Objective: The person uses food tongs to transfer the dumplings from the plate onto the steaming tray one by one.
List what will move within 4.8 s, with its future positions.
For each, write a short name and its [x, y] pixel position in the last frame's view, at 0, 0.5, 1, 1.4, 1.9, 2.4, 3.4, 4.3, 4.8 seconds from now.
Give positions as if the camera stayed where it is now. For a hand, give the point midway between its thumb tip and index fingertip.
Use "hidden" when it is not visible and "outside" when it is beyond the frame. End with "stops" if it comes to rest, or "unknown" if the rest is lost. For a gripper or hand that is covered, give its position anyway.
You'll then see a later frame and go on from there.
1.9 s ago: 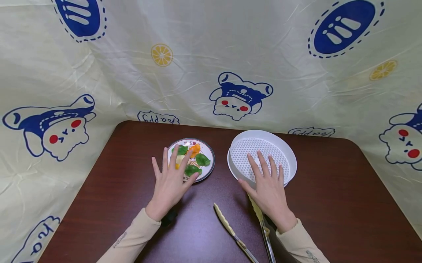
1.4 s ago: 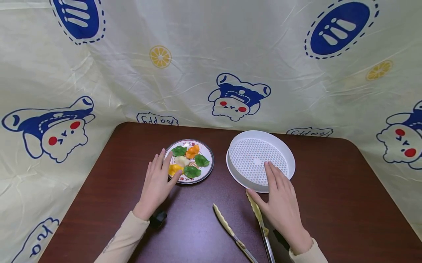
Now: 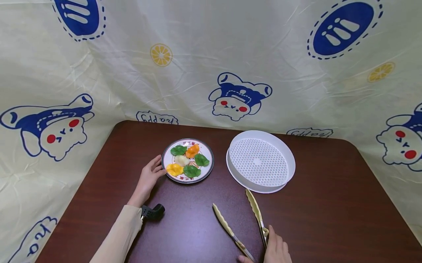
metal tongs with cream tips: [253, 239] [252, 239] [250, 235] [249, 217] [242, 202] [232, 192] [224, 180] [222, 176] [221, 175]
right hand: [259, 237] [259, 238] [258, 234] [258, 216] [250, 201] [237, 188] [229, 176] [226, 174] [226, 173]

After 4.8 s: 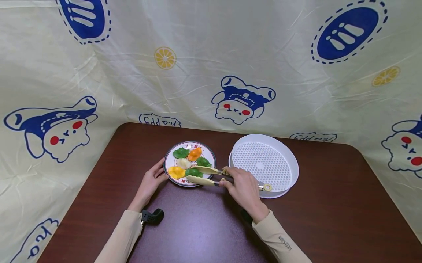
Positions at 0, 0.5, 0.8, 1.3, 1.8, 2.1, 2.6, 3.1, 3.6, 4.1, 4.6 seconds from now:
metal tongs with cream tips: [224, 179] [226, 177] [230, 172] [245, 164] [259, 159] [271, 157] [284, 156] [285, 156] [285, 156] [282, 156] [261, 158]
green dumpling: [194, 172] [196, 171] [200, 166] [214, 156] [228, 151] [240, 149] [255, 147] stops
right hand: [228, 177] [231, 174] [237, 169] [252, 161] [268, 156] [279, 155] [292, 153] [293, 152] [291, 153] [289, 152] [269, 155]

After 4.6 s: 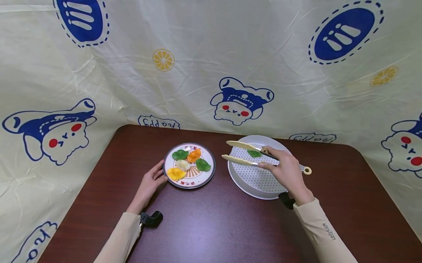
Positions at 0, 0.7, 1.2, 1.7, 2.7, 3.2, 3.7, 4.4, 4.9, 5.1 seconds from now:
metal tongs with cream tips: [260, 159] [233, 169] [228, 170] [226, 170] [236, 163] [249, 161] [266, 161] [286, 162] [297, 163] [298, 163]
green dumpling: [203, 165] [203, 165] [203, 165] [203, 167] [211, 159] [223, 156] [239, 153] [261, 153] [272, 154] [273, 155]
right hand: [268, 156] [241, 166] [235, 168] [233, 167] [243, 160] [256, 157] [274, 157] [294, 158] [304, 160] [306, 160]

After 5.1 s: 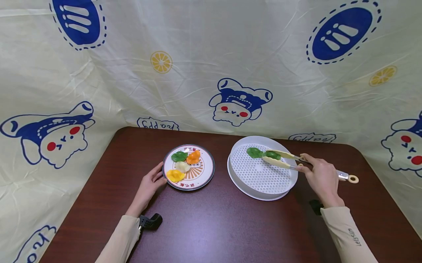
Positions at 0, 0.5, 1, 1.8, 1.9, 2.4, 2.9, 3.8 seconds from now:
metal tongs with cream tips: [298, 164] [298, 164] [294, 162] [255, 161] [248, 161] [231, 159] [221, 157] [221, 156]
right hand: [306, 161] [305, 161] [301, 159] [263, 159] [256, 159] [238, 156] [229, 153] [228, 153]

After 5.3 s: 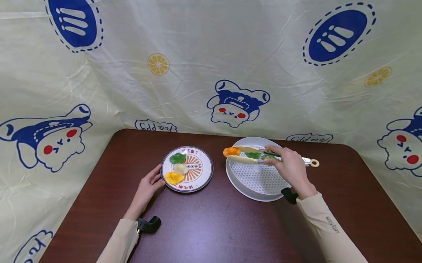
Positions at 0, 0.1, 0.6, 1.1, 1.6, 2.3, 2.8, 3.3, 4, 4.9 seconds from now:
metal tongs with cream tips: [264, 157] [266, 157] [271, 161] [272, 162] [270, 163] [270, 160] [261, 158] [236, 161] [205, 176] [204, 179]
orange dumpling: [231, 152] [234, 152] [239, 154] [241, 156] [240, 156] [241, 161] stops
right hand: [272, 153] [274, 154] [278, 157] [279, 159] [277, 159] [278, 156] [269, 154] [245, 158] [213, 173] [210, 174]

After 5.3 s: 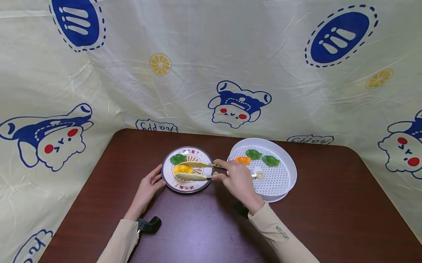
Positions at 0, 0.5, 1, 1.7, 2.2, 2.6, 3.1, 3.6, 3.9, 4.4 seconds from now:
metal tongs with cream tips: [213, 172] [231, 167] [255, 167] [284, 174] [291, 177] [291, 177] [285, 173] [267, 168] [245, 168] [220, 174]
yellow dumpling: [183, 169] [200, 163] [223, 159] [253, 163] [261, 166] stops
right hand: [220, 169] [238, 164] [263, 163] [292, 171] [299, 174] [299, 174] [295, 170] [275, 165] [253, 165] [227, 171]

